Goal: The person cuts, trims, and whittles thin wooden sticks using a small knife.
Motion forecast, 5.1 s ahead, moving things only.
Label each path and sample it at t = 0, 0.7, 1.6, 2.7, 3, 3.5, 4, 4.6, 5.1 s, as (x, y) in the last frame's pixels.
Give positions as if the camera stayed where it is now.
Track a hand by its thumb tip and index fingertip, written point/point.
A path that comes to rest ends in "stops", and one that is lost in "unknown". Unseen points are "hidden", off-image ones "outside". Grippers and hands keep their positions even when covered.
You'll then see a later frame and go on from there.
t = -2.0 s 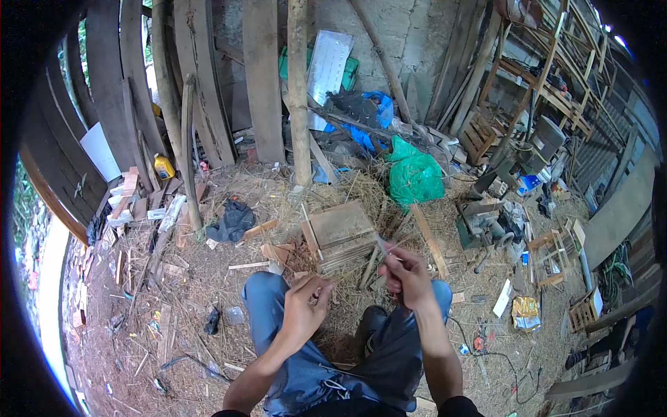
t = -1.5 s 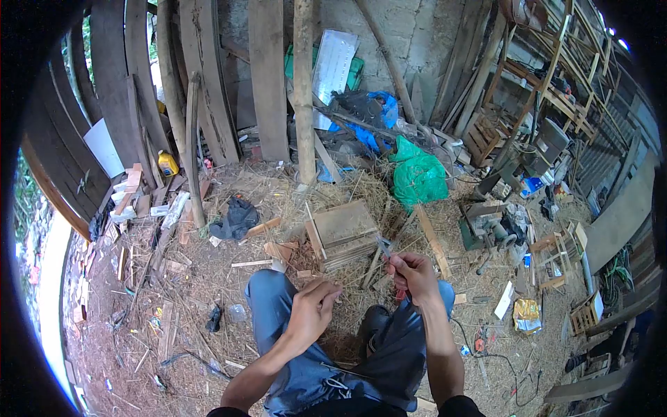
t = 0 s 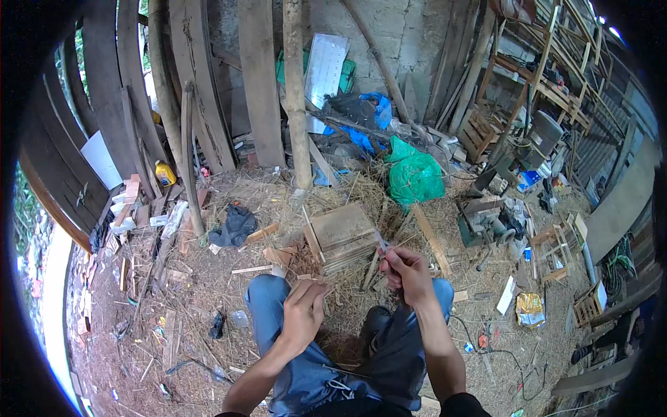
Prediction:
small knife with dark handle: (387, 250) (394, 248) (370, 263) (383, 261) (371, 264) (369, 260) (389, 249) (401, 244) (373, 270)
thin wooden stick: (354, 271) (355, 272) (350, 276) (306, 253) (335, 225) (356, 272) (372, 276) (376, 283) (376, 272)
left hand: (320, 294)/(325, 290) (319, 296)/(327, 286) (335, 284)/(334, 282) (307, 251)/(311, 240) (336, 266)/(334, 254) (344, 274)/(348, 275) (352, 295)/(353, 296) (353, 302)/(355, 301) (361, 293)/(360, 290)
right hand: (391, 252)/(381, 251) (398, 251)/(388, 251) (373, 264)/(365, 254) (374, 271)/(373, 267) (360, 271)/(356, 274) (375, 261)/(367, 249) (393, 256)/(386, 256) (407, 248)/(403, 255) (383, 272)/(381, 279)

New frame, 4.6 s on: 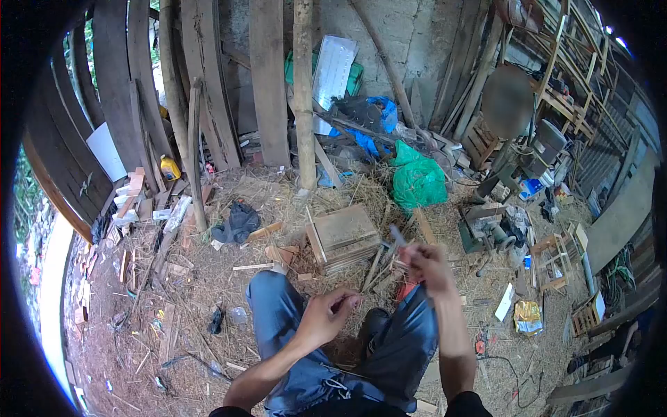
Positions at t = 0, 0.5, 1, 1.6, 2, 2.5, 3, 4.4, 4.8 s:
small knife with dark handle: (403, 245) (375, 269) (374, 273) (404, 252) (380, 274) (373, 273) (370, 276) (377, 264) (371, 269)
left hand: (355, 299)/(356, 299) (362, 291)/(362, 288) (362, 286)/(369, 294) (362, 299)/(364, 300) (365, 294)/(366, 291) (359, 284)/(363, 292) (356, 289)/(359, 296) stops
right hand: (409, 249)/(405, 256) (385, 271)/(382, 278) (380, 275)/(376, 276) (406, 257)/(402, 260) (388, 274)/(385, 278) (378, 274)/(371, 270) (376, 274)/(374, 278) (382, 267)/(380, 276) (378, 271)/(375, 276)

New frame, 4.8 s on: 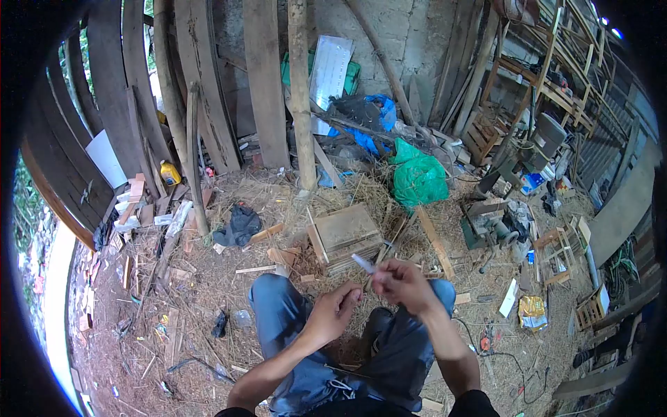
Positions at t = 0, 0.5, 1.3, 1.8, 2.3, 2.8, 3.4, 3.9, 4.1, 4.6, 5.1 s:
small knife with dark handle: (372, 270) (378, 265) (371, 272) (396, 256) (378, 269) (384, 262) (384, 267) (432, 243) (388, 264) (424, 248) (374, 279)
thin wooden stick: (373, 276) (378, 271) (374, 274) (373, 279) (370, 277) (374, 277) (380, 276) (356, 286) (382, 271) (362, 289) (375, 282)
left hand: (357, 294)/(358, 294) (357, 294)/(358, 293) (350, 293)/(351, 287) (346, 302)/(348, 292) (350, 293)/(352, 286) (354, 295)/(353, 290) (355, 296)/(356, 291) (334, 296)/(334, 297) (352, 294)/(352, 292) (340, 293)/(343, 299) (355, 297)/(356, 295)
right hand: (379, 272)/(376, 277) (385, 266)/(383, 273) (376, 275)/(368, 277) (399, 261)/(391, 265) (385, 268)/(378, 269) (389, 266)/(385, 266) (391, 268)/(385, 271) (433, 241)/(428, 238) (393, 264)/(385, 260) (425, 247)/(418, 240) (377, 281)/(371, 280)

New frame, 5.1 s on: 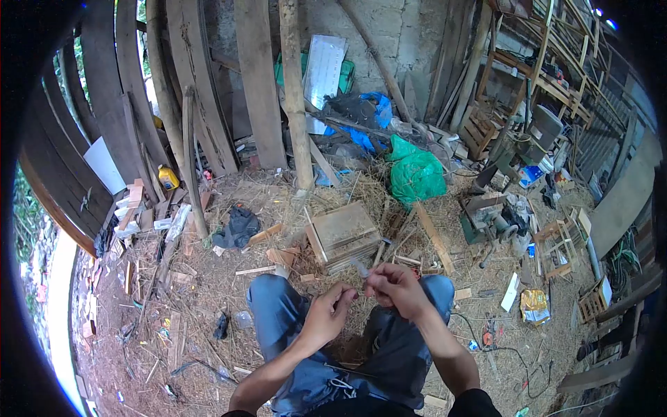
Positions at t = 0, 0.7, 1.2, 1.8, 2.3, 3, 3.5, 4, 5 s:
small knife with dark handle: (369, 276) (421, 243) (366, 274) (392, 255) (396, 248) (382, 252) (376, 259) (381, 262) (412, 250)
thin wooden stick: (370, 279) (364, 289) (369, 275) (373, 283) (369, 282) (367, 274) (364, 278) (366, 282) (351, 297)
left hand: (351, 295)/(351, 293) (344, 304)/(346, 306) (350, 289)/(355, 296) (350, 301)/(352, 304) (345, 301)/(348, 304) (337, 298)/(338, 291) (338, 296)/(340, 290) (342, 299)/(343, 295) (333, 297)/(334, 298)
right hand: (372, 278)/(366, 278) (423, 246)/(419, 243) (369, 275)/(365, 277) (398, 256)/(393, 261) (402, 248)/(399, 256) (389, 256)/(381, 256) (383, 261)/(375, 265) (393, 261)/(387, 266) (398, 254)/(409, 240)

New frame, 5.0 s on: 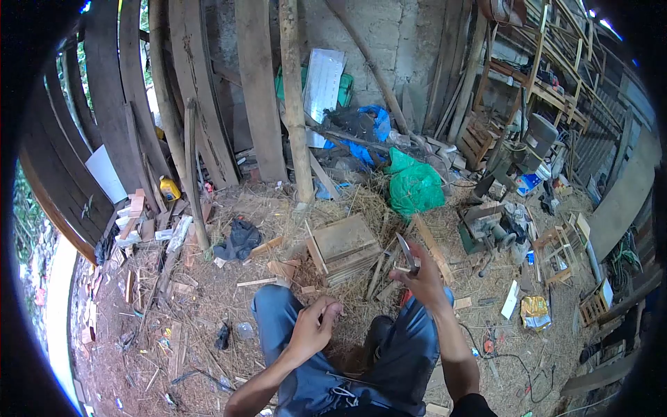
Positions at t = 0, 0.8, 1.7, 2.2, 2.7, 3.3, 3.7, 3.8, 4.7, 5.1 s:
small knife with dark handle: (411, 261) (381, 262) (356, 295) (355, 299) (389, 265) (373, 284) (411, 255) (424, 251) (376, 281) (422, 254)
thin wooden stick: (352, 306) (329, 320) (348, 299) (355, 307) (366, 295) (362, 299) (367, 300) (363, 301) (369, 297) (364, 305)
left hand: (335, 306)/(336, 307) (345, 316)/(345, 312) (338, 306)/(338, 305) (345, 313)/(343, 311) (343, 313)/(341, 307) (345, 306)/(343, 305) (345, 315)/(344, 310) (340, 313)/(339, 308) (352, 307)/(353, 309) (346, 313)/(345, 313)
right hand: (397, 265)/(407, 251) (376, 263)/(370, 268) (357, 293)/(352, 283) (359, 299)/(359, 303) (391, 268)/(389, 273) (378, 283)/(372, 278) (411, 256)/(409, 260) (424, 248)/(421, 252) (382, 282)/(381, 288) (416, 256)/(411, 259)

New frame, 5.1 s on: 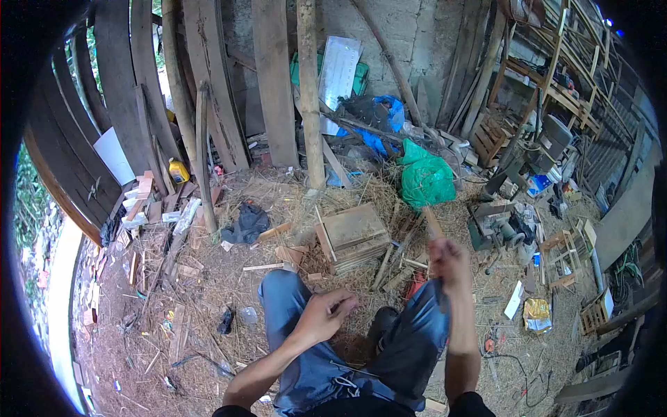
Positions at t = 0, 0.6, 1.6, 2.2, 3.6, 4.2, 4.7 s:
small knife with dark handle: (436, 246) (398, 264) (390, 272) (434, 234) (369, 271) (364, 256) (373, 273)
thin wooden stick: (375, 294) (367, 296) (368, 292) (338, 313) (300, 208) (352, 255) (379, 271)
left hand: (357, 301)/(356, 302) (360, 298)/(366, 304) (360, 294)/(365, 298) (351, 299)/(354, 304) (321, 235)/(322, 226) (343, 261)/(350, 256) (365, 290)/(365, 285)
right hand: (430, 248)/(424, 250) (402, 266)/(397, 273) (401, 261)/(395, 265) (435, 238)/(428, 237) (346, 280)/(347, 278) (370, 260)/(357, 248) (380, 272)/(377, 274)

